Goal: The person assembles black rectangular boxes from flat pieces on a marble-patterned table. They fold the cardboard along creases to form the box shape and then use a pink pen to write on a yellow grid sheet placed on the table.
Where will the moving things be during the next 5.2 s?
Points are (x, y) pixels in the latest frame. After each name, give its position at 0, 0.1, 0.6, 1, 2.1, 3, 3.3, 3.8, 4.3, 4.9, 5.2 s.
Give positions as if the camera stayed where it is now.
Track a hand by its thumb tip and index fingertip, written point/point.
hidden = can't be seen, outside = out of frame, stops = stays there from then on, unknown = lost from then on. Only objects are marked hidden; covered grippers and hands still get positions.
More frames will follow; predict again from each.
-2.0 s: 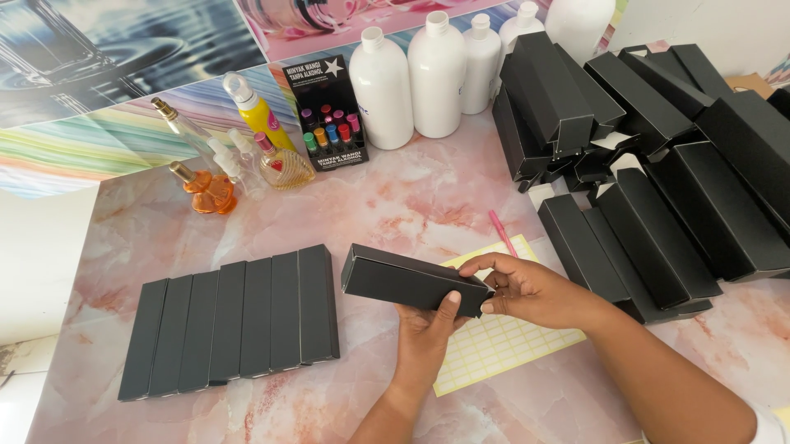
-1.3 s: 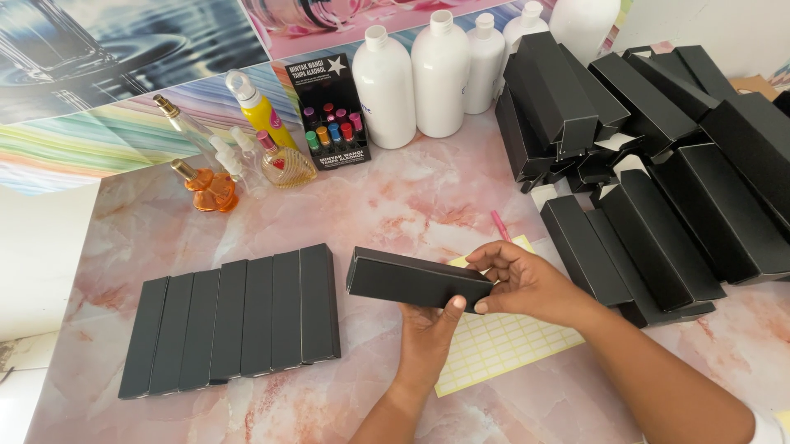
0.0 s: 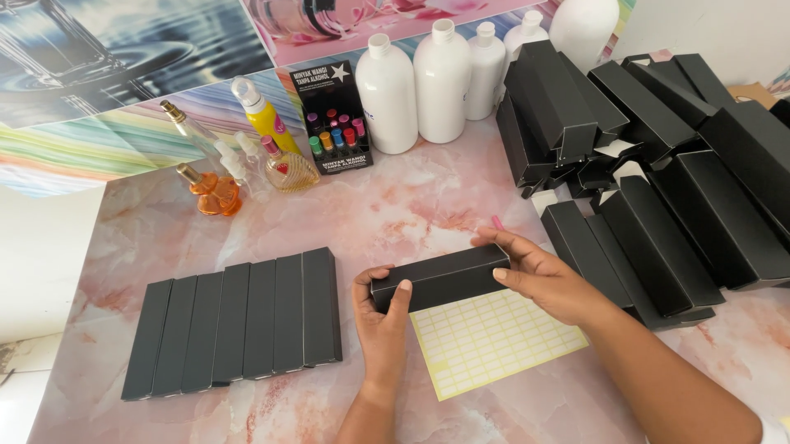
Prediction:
black rectangular cardboard box: (441, 279) (439, 282) (440, 285) (433, 273) (473, 285) (485, 298) (497, 311) (494, 311) (487, 298) stops
left hand: (404, 285)/(388, 276) (401, 285)/(384, 279) (397, 282)/(385, 281) (392, 278)/(380, 280) (442, 306)/(435, 288) (460, 335)/(444, 292) (466, 348)/(449, 292) (468, 340)/(458, 301) (455, 317)/(439, 271) (435, 301)/(402, 252) (448, 300)/(443, 277)
right hand: (498, 272)/(479, 232) (493, 284)/(477, 252) (506, 274)/(486, 256) (499, 269)/(496, 239) (460, 311)/(455, 293) (510, 314)/(511, 260) (523, 339)/(520, 285) (521, 335)/(520, 290) (521, 305)/(516, 288) (525, 306)/(522, 300) (526, 305)/(521, 296)

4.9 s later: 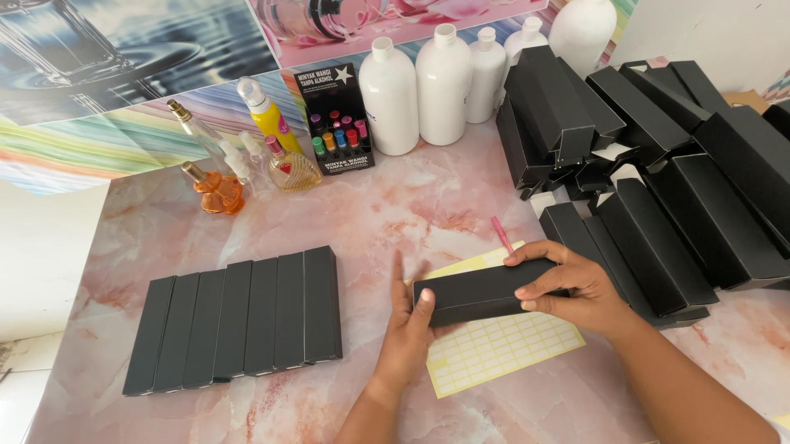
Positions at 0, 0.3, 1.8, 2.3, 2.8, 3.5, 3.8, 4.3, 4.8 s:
black rectangular cardboard box: (484, 292) (487, 291) (482, 293) (483, 279) (489, 284) (500, 290) (489, 281) (487, 277) (483, 274)
left hand: (435, 297)/(403, 250) (448, 297)/(443, 275) (455, 298)/(438, 291) (441, 291)/(434, 271) (432, 294)/(435, 267) (429, 298)/(444, 273) (427, 303)/(434, 263) (422, 307)/(432, 264) (434, 314)/(435, 267)
right hand: (524, 304)/(520, 298) (525, 302)/(520, 293) (507, 278)/(504, 260) (517, 269)/(513, 252) (539, 268)/(526, 254) (547, 253)/(537, 258) (557, 236)/(519, 248) (552, 244)/(528, 229) (553, 243)/(547, 244)

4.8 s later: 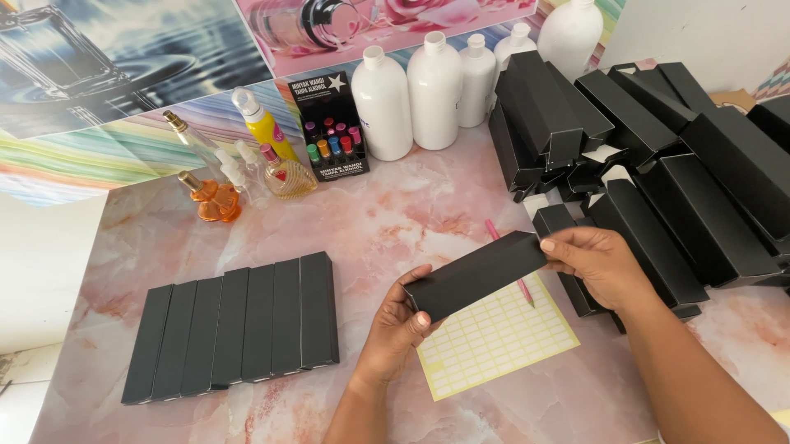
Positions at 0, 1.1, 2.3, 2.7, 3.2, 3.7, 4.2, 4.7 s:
black rectangular cardboard box: (476, 275) (501, 294) (492, 287) (495, 290) (501, 303) (501, 310) (485, 348) (472, 342)
left hand: (427, 315)/(430, 269) (498, 342)/(492, 290) (481, 325)/(463, 292) (494, 338)/(456, 295) (491, 337)/(476, 297) (459, 331)/(443, 274) (464, 366)/(429, 273) (446, 352)/(439, 273)
right hand: (545, 244)/(539, 245) (505, 320)/(553, 238) (511, 304)/(521, 262) (500, 315)/(524, 267) (507, 327)/(519, 283) (487, 342)/(484, 289) (472, 364)/(462, 324) (468, 349)/(454, 306)

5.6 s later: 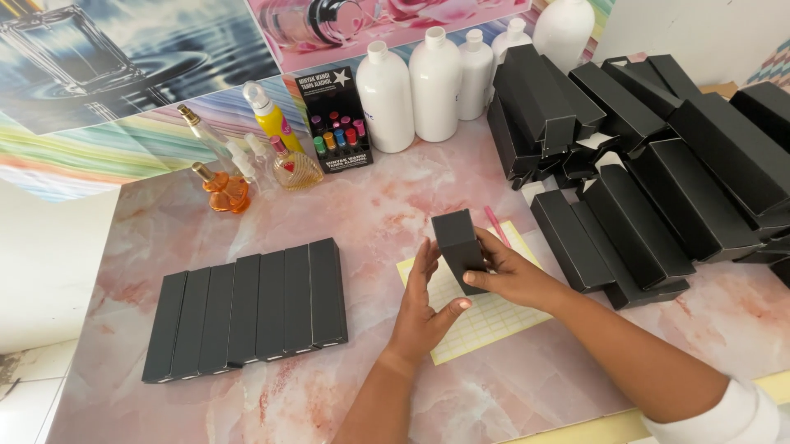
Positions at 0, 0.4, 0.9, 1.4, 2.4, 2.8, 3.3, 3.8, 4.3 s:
black rectangular cardboard box: (459, 252) (469, 257) (454, 252) (440, 250) (462, 255) (464, 257) (478, 248) (485, 247) (475, 251)
left hand: (473, 300)/(423, 240) (471, 297)/(439, 242) (462, 291)/(435, 246) (458, 285)/(426, 241) (471, 293)/(444, 251) (478, 298)/(460, 261) (492, 326)/(440, 246) (489, 317)/(466, 250) (485, 316)/(480, 262)
right hand: (466, 279)/(459, 229) (469, 293)/(463, 253) (474, 259)/(468, 244) (474, 267)/(463, 249) (482, 251)/(471, 242) (491, 285)/(463, 259) (473, 270)/(474, 237) (479, 264)/(489, 226) (470, 263)/(480, 219)

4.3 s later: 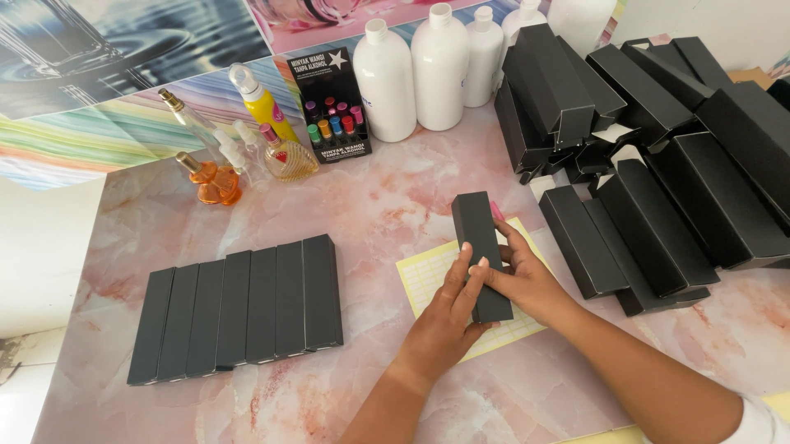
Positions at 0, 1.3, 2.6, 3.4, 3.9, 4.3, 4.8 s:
black rectangular cardboard box: (480, 253) (427, 231) (405, 225) stops
pink pen: (497, 215) (497, 215) (497, 215) (497, 215) (497, 215) (497, 215) (492, 247)
left hand: (489, 321)/(485, 265) (420, 267)/(400, 228) (420, 272)/(379, 232) (423, 272)/(381, 233) (418, 276)/(352, 238) (468, 295)/(448, 267) (468, 307)/(460, 261)
right hand: (475, 266)/(486, 217) (429, 259)/(425, 212) (425, 269)/(421, 205) (421, 277)/(418, 212) (439, 272)/(430, 198) (523, 264)/(536, 238) (530, 274)/(528, 257)

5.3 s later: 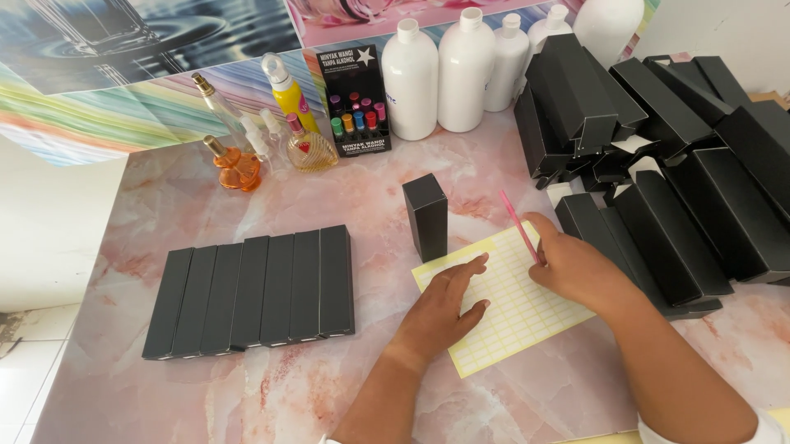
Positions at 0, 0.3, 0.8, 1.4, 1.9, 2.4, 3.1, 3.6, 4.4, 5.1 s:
pink pen: (521, 229) (517, 223) (546, 217) (540, 197) (535, 204) (525, 206) (526, 203) (531, 200) stops
left hand: (481, 304)/(483, 261) (478, 304)/(481, 264) (478, 314)/(482, 274) (480, 321)/(500, 300) stops
right hand: (537, 273)/(531, 223) (529, 268)/(511, 219) (497, 239)/(499, 230) (500, 212)/(514, 237) (491, 225)/(513, 249) (487, 226)/(510, 251) (491, 225)/(513, 250) stops

